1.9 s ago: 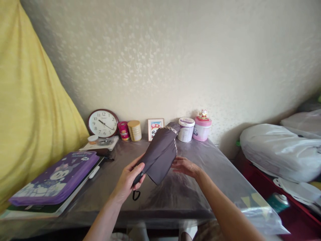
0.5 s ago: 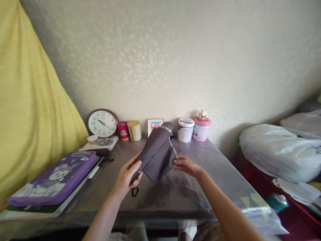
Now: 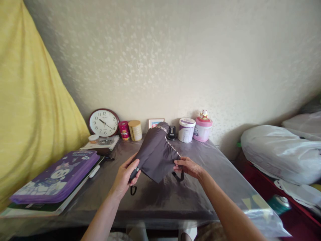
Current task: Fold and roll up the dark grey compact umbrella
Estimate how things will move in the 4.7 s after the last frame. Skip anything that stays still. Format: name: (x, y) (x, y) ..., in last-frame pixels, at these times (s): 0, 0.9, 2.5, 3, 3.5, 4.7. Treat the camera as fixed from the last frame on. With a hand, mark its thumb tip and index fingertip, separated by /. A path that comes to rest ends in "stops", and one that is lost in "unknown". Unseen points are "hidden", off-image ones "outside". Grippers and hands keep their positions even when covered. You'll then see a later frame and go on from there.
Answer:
dark grey compact umbrella: (156, 154) (163, 163) (173, 172) (170, 168) (160, 161) (160, 157)
left hand: (138, 161)/(140, 153) (152, 169)/(154, 163) (149, 172)/(153, 163) (145, 168)/(152, 163) (140, 163)/(148, 161) (153, 170)/(153, 159)
right hand: (175, 162)/(176, 161) (176, 148)/(176, 151) unknown

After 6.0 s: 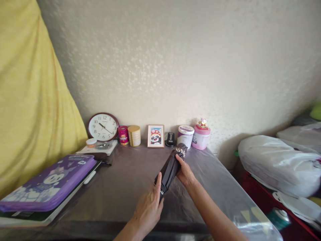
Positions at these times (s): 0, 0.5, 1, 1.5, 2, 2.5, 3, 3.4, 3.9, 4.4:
dark grey compact umbrella: (169, 172) (164, 179) (164, 179) (157, 180) (155, 178) (151, 177) (149, 176) stops
left hand: (163, 197)/(159, 173) (159, 177)/(167, 187) (163, 184)/(163, 179) (158, 179)/(161, 186) (154, 176)/(158, 191) (148, 174)/(152, 187) (145, 173)/(157, 172) (145, 173)/(157, 171) (145, 172)/(157, 171) (149, 173)/(151, 184)
right hand: (175, 156)/(173, 157) (171, 157)/(166, 159) (169, 156)/(166, 158) (171, 156)/(162, 160) (168, 164)/(166, 163) (166, 164)/(165, 164) (169, 161)/(165, 159) (167, 164)/(166, 159) (167, 163)/(166, 162) (168, 165)/(169, 164)

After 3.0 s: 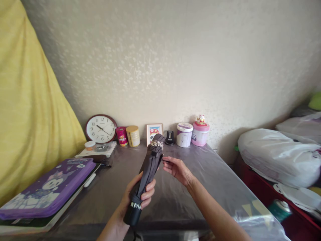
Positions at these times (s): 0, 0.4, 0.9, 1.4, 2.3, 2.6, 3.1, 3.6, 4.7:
dark grey compact umbrella: (148, 175) (149, 175) (148, 174) (148, 174) (153, 178) (153, 178) (155, 179) (166, 183) (159, 179)
left hand: (144, 173)/(156, 171) (144, 173)/(157, 171) (144, 172)/(156, 170) (148, 172)/(150, 184) (158, 178)/(155, 165) (158, 179)/(155, 166) (158, 178)/(160, 178) (167, 187)/(172, 193) (162, 187)/(159, 175)
right hand: (168, 160)/(165, 158) (166, 162)/(165, 158) (167, 162)/(166, 160) (168, 164)/(168, 163) (162, 162)/(164, 162) (161, 162)/(163, 162) (169, 154)/(166, 157) (172, 150)/(166, 158) (171, 164)/(168, 164)

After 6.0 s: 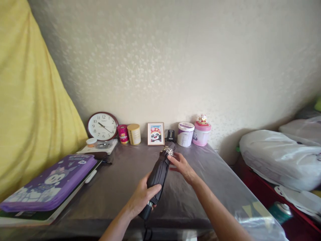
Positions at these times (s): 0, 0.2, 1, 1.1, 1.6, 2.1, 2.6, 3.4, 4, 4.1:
dark grey compact umbrella: (159, 177) (164, 181) (167, 174) (168, 173) (171, 171) (175, 168) (172, 167) (169, 167) (175, 168) (175, 168)
left hand: (162, 185)/(160, 175) (167, 189)/(166, 180) (170, 188)/(165, 173) (170, 186)/(167, 174) (175, 179)/(171, 173) (179, 179)/(170, 166) (176, 179)/(170, 171) (171, 177)/(169, 174) (170, 185)/(166, 176) (169, 182)/(167, 183)
right hand: (170, 156)/(171, 154) (169, 153)/(168, 155) (172, 151)/(172, 153) (174, 149)/(172, 152) (186, 150)/(182, 157) (185, 155)/(184, 161) (183, 157)/(184, 161) (185, 155)/(185, 157) (185, 152)/(183, 154) (187, 151)/(184, 153)

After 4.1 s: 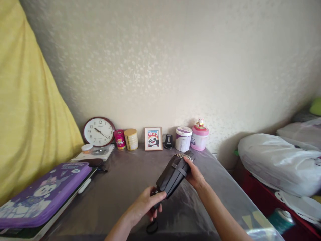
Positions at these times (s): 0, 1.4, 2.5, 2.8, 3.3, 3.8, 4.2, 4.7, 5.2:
dark grey compact umbrella: (172, 177) (169, 170) (171, 186) (172, 180) (168, 150) (170, 154) (174, 167) (175, 180) (175, 180)
left hand: (165, 192)/(163, 194) (160, 187)/(156, 188) (153, 189)/(152, 189) (151, 180)/(153, 179) (156, 163)/(151, 168) (155, 169)/(150, 170) (153, 173)/(149, 179) (155, 189)/(151, 188) (152, 180)/(152, 191)
right hand: (184, 158)/(182, 160) (189, 159)/(188, 159) (198, 164)/(198, 162) (205, 166)/(205, 164) (206, 166)/(206, 164) (202, 165)/(202, 164) (199, 159)/(196, 161) (197, 157)/(189, 156) (191, 156)/(190, 156)

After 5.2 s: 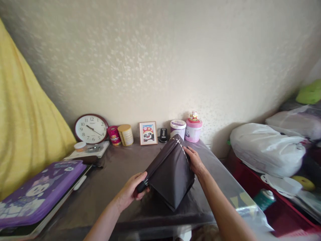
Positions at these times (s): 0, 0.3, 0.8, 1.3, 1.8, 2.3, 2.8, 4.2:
dark grey compact umbrella: (169, 170) (167, 172) (164, 165) (160, 158) (162, 171) (165, 183) (156, 169) (160, 180)
left hand: (146, 172)/(146, 182) (142, 169)/(141, 187) (140, 167)/(139, 187) (131, 165)/(129, 185) (141, 173)/(139, 185) (147, 179)/(145, 186) (134, 168)/(133, 179) (144, 177)/(143, 186)
right hand: (183, 148)/(183, 148) (183, 147)/(179, 147) (188, 146)/(184, 148) (186, 146)/(180, 149) (189, 147)/(185, 147) (184, 150)/(182, 151) (185, 164)/(182, 159) (181, 148)/(181, 146)

